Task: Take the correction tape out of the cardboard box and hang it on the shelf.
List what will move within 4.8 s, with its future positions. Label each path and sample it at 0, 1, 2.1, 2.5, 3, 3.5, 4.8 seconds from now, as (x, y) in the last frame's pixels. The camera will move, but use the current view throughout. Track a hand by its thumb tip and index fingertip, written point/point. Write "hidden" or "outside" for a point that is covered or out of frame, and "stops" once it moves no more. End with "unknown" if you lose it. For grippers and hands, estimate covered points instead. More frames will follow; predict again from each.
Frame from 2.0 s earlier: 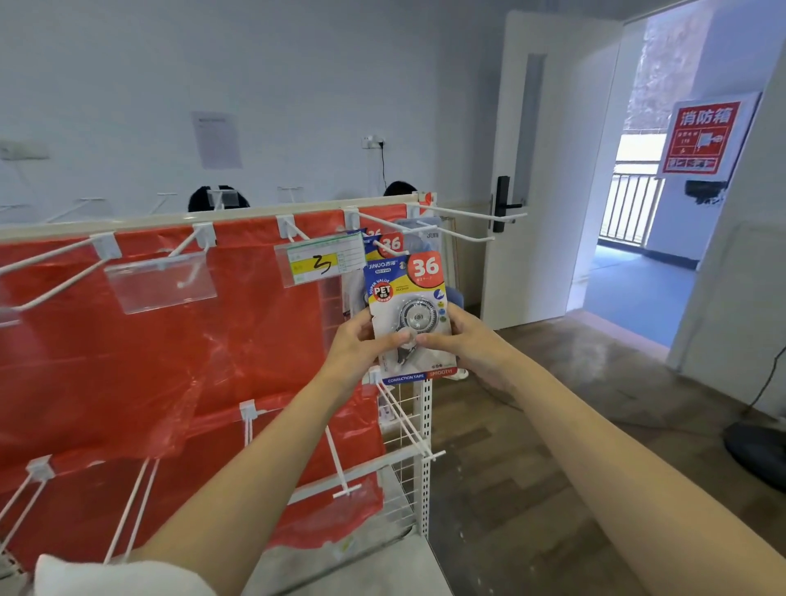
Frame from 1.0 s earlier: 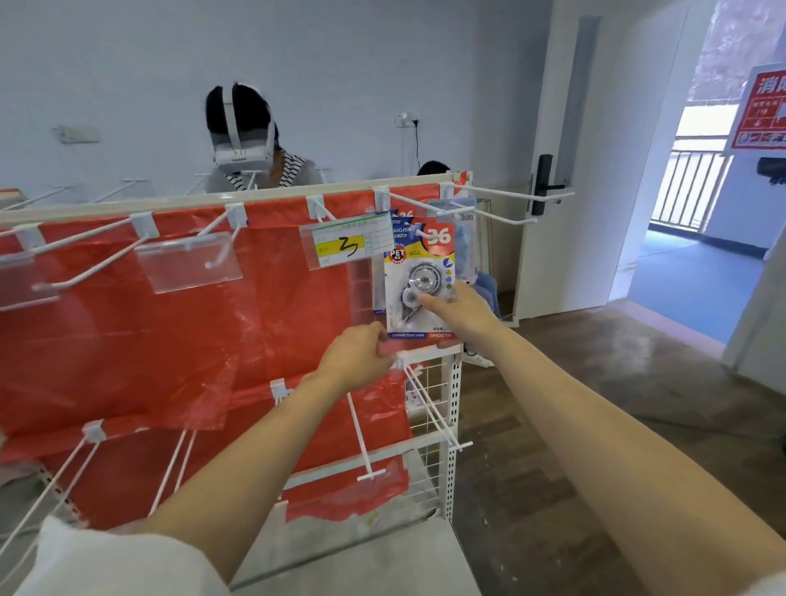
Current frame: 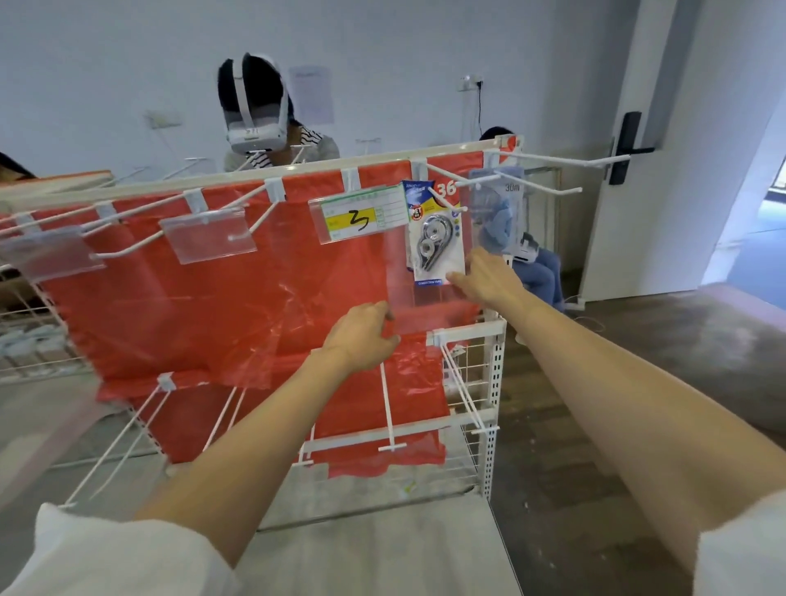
left hand: (398, 330)/(391, 314) (472, 477)/(475, 460) outside outside outside outside outside
right hand: (450, 274)/(470, 267) (506, 483)/(527, 467) outside outside outside outside outside

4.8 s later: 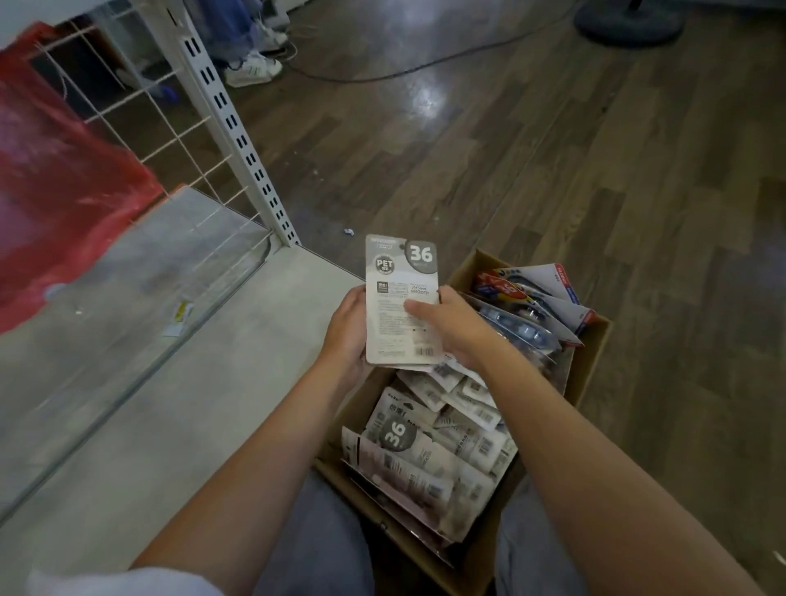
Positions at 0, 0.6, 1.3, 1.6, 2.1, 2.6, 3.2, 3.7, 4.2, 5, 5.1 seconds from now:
blue and yellow 36 correction tape pack: (403, 300) (376, 266) hidden hidden hidden hidden hidden hidden hidden hidden hidden
left hand: (375, 294)/(387, 289) (424, 293)/(371, 294) unknown
right hand: (404, 305)/(409, 299) (372, 313)/(404, 280) unknown

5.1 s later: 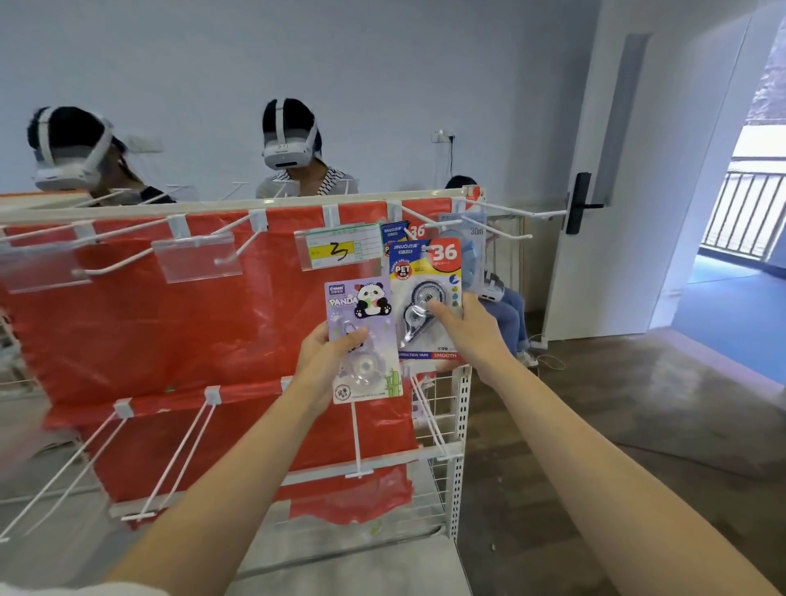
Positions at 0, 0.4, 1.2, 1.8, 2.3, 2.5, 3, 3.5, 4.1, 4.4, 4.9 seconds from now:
blue and yellow 36 correction tape pack: (427, 300) (411, 272) (404, 270) stops
purple panda correction tape pack: (364, 339) (348, 352) (342, 357) (342, 341) (349, 307) (347, 311) (342, 309) (343, 310) (345, 304) (345, 290) (345, 279)
left hand: (368, 334)/(365, 323) (355, 346)/(351, 336) (352, 350)/(347, 346) (350, 333)/(343, 331) (343, 354)/(332, 367) (338, 360)/(328, 373) (335, 366)/(335, 373) (331, 366)/(331, 373) (331, 375)/(326, 382) (319, 376)/(313, 358) (330, 390)/(326, 376)
right hand: (426, 297)/(434, 298) (405, 290)/(421, 294) (405, 325)/(408, 311) (341, 357)/(349, 331) (341, 317)/(359, 302) (341, 322)/(354, 310) (338, 320)/(351, 307) (342, 318)/(351, 306) (349, 331)/(365, 329) (348, 307)/(367, 309) (357, 313)/(376, 307)

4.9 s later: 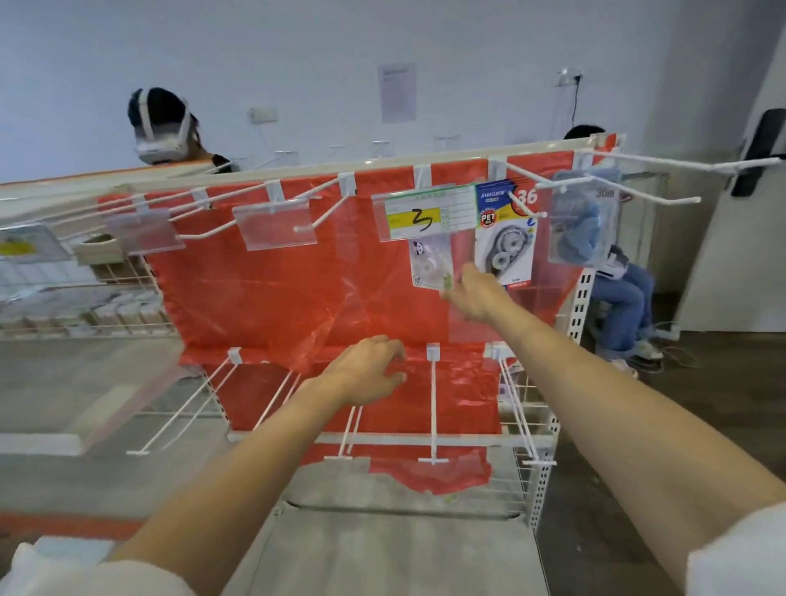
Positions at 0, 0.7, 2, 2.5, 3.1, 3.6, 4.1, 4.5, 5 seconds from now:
left hand: (407, 369)/(404, 354) (522, 453)/(527, 449) outside outside outside outside outside outside outside
right hand: (443, 288)/(464, 282) (551, 436)/(560, 429) outside outside outside outside outside outside outside

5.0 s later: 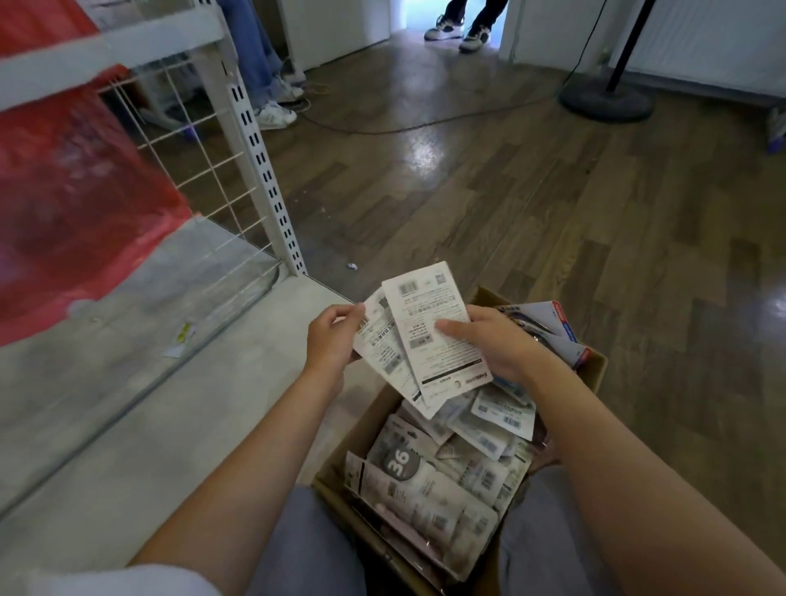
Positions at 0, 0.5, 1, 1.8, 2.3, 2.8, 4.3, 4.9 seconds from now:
purple panda correction tape pack: (436, 332) (435, 336) (399, 287) (418, 281) (430, 304) (442, 306) hidden hidden
purple panda correction tape pack: (388, 347) (405, 329) (422, 311) (399, 329) (374, 331) (361, 300) hidden hidden
left hand: (361, 306)/(366, 315) (381, 329)/(382, 323) (422, 332)/(410, 316) (387, 324)/(397, 318) (367, 325)/(371, 322) (363, 325)/(355, 313) unknown
right hand: (433, 328)/(424, 322) (429, 328)/(437, 316) (454, 288)/(422, 333) (412, 309)/(419, 320) (426, 317)/(436, 314) (436, 352)/(441, 337) unknown

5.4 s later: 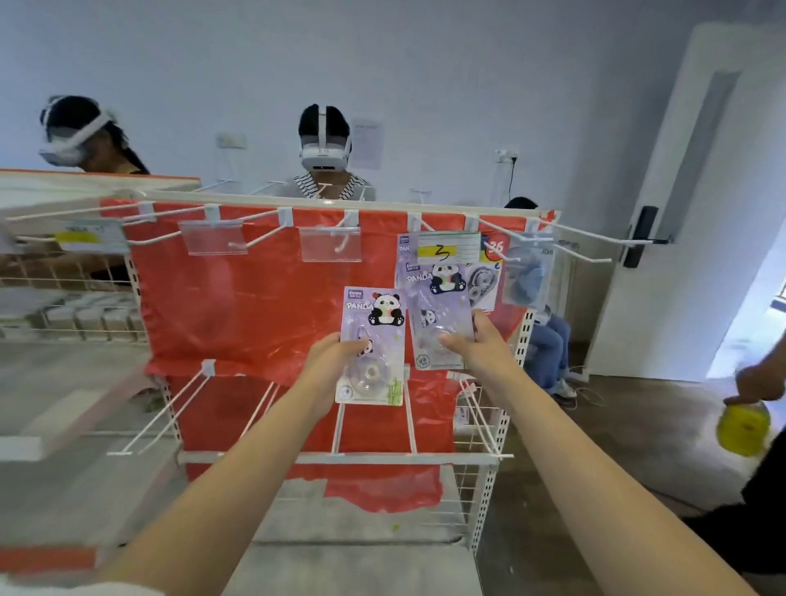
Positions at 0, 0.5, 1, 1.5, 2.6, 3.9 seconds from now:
purple panda correction tape pack: (440, 315) (441, 310) (443, 302) (433, 288) (430, 275) hidden
purple panda correction tape pack: (372, 345) (369, 339) (372, 337) (345, 340) (407, 338) (439, 322)
left hand: (367, 349)/(370, 342) (366, 338)/(366, 335) (370, 338)/(372, 331) (342, 343)/(345, 340) (406, 341)/(405, 339) (422, 367)/(412, 372)
right hand: (438, 334)/(447, 313) (434, 328)/(439, 312) (436, 327)/(444, 326) (428, 310)/(439, 308) (453, 361)/(436, 344) (441, 344)/(453, 327)

